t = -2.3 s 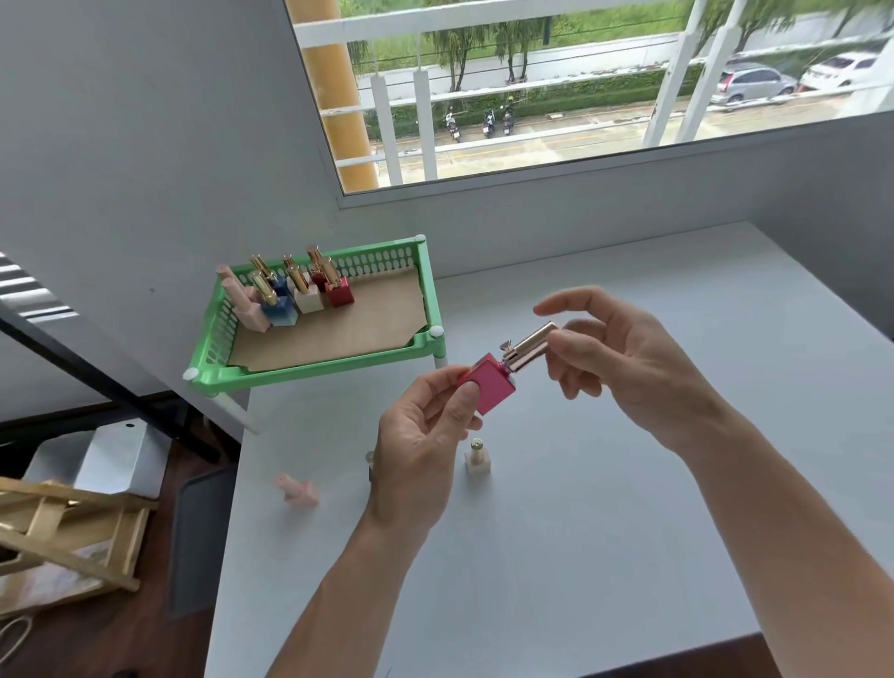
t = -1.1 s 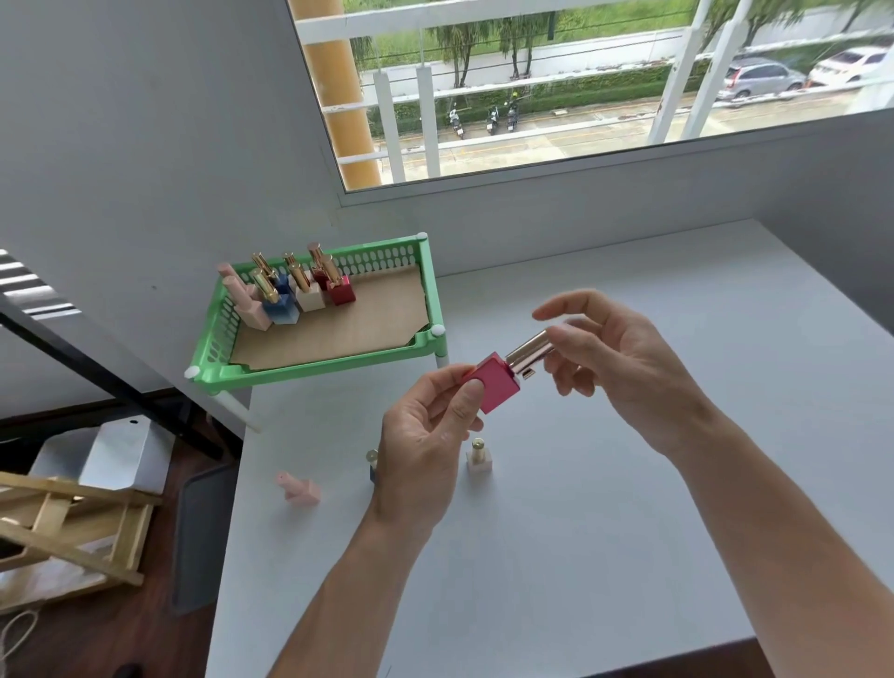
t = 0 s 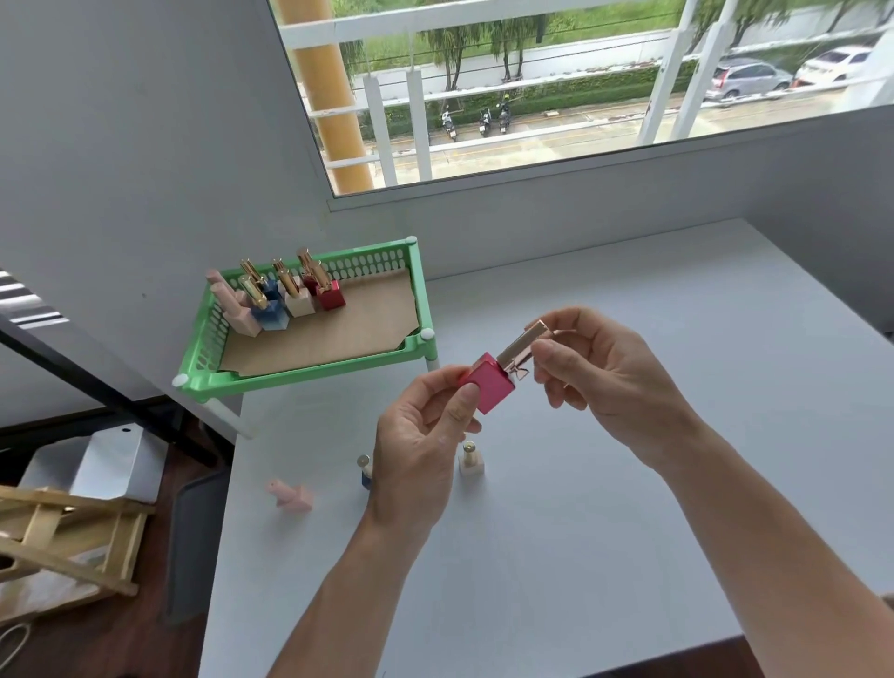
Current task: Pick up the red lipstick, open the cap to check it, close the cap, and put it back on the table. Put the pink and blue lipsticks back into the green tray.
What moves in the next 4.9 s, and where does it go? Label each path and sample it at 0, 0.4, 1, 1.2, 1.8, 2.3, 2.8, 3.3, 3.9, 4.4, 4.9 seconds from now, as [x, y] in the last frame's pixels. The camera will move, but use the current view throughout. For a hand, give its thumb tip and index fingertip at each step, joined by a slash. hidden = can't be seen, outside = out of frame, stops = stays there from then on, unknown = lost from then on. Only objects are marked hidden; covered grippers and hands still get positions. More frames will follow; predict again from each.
red lipstick with gold cap: [500, 372] [528, 393] [538, 436] stops
pale pink lipstick: [291, 496] [291, 496] [291, 496] [291, 496] [291, 496] [291, 496] [291, 496] [291, 496] [284, 485] [228, 397] [212, 332]
blue lipstick with gold cap: [366, 472] [366, 472] [366, 472] [366, 472] [366, 472] [366, 472] [366, 472] [366, 472] [370, 462] [299, 387] [274, 327]
left hand: [475, 391]/[475, 372] [513, 415]/[505, 394] [531, 529]/[496, 479] [523, 538]/[490, 487] [523, 536]/[493, 482] [476, 560]/[452, 502] [388, 580]/[368, 530] [292, 534]/[268, 498] [291, 485]/[291, 492] [239, 414]/[228, 407] [227, 340]/[216, 330]
right hand: [533, 346]/[529, 337] [531, 405]/[526, 399] [548, 443]/[537, 435] [543, 445]/[534, 437] [548, 458]/[547, 433] [517, 510]/[520, 482] [423, 534]/[429, 501] [380, 489]/[377, 458] [375, 475]/[372, 465] [306, 404]/[299, 399] [277, 340]/[278, 332]

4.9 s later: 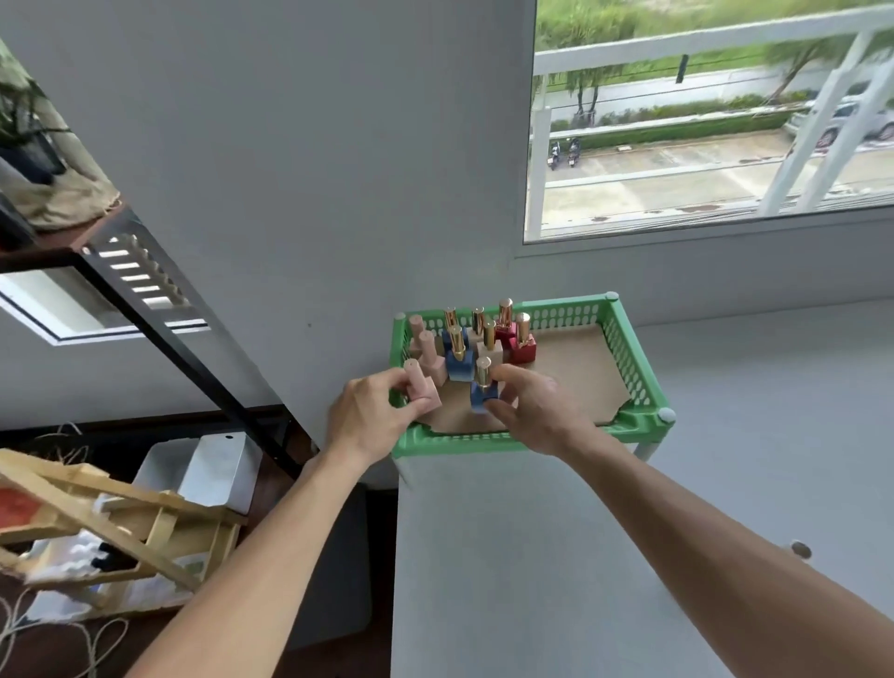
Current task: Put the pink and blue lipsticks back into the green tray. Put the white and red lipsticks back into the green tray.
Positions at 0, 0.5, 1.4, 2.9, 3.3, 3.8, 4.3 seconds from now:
red lipstick with gold cap: [799, 552] [799, 552] [799, 552] [799, 552] [776, 557] [746, 532] [630, 438]
pale pink lipstick: [420, 386] [427, 375] [421, 355] stops
blue lipstick with gold cap: [483, 386] [467, 370] [446, 356] [439, 353] stops
white lipstick with gold cap: [691, 565] [691, 565] [691, 565] [691, 565] [690, 564] [667, 529] [541, 413]
left hand: [440, 398]/[423, 384] [430, 394]/[413, 368] [417, 368]/[402, 349] [714, 596]/[690, 540] [699, 577]/[695, 565] [678, 548]/[673, 539] [559, 430]/[543, 431]
right hand: [486, 401]/[483, 391] [475, 384]/[476, 365] [455, 366]/[459, 361] [775, 582]/[770, 511] [783, 563]/[763, 549] [748, 542]/[728, 520] [633, 449]/[622, 446]

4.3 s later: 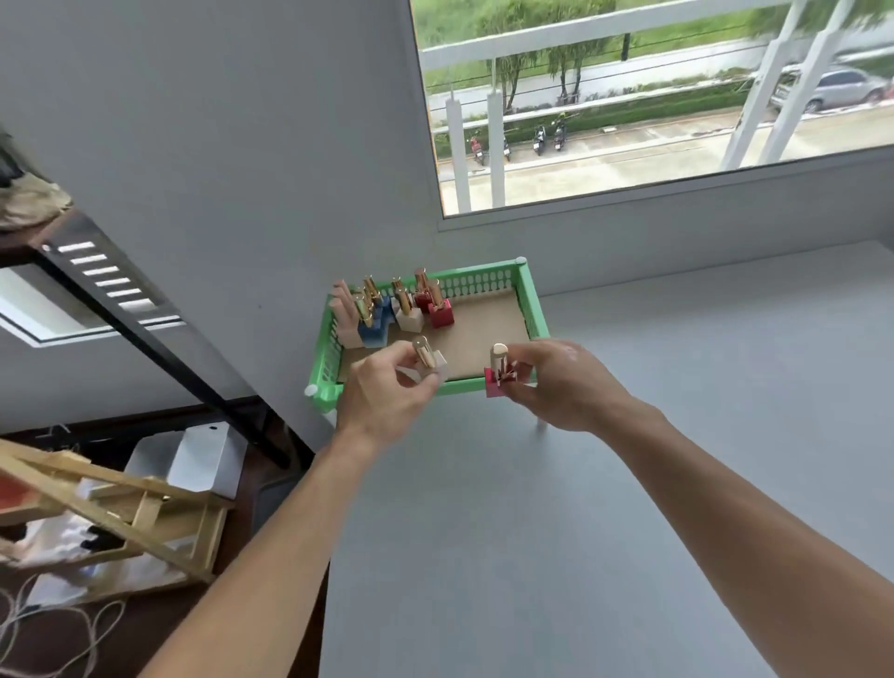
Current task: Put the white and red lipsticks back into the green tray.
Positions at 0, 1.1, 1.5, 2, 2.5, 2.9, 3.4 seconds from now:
red lipstick with gold cap: [497, 372] [446, 318] [425, 317] [417, 315] stops
white lipstick with gold cap: [430, 358] [406, 320] [399, 314] [391, 314] stops
left hand: [443, 370]/[429, 372] [409, 343]/[411, 338] [403, 339]/[406, 322] [388, 338]/[386, 326] [387, 347]/[383, 325] [389, 346]/[383, 321] [391, 341]/[387, 319]
right hand: [502, 381]/[495, 380] [450, 329]/[454, 302] [440, 325]/[433, 309] [428, 323]/[425, 323] [407, 329]/[413, 315] [414, 320]/[416, 314] [405, 325]/[414, 315]

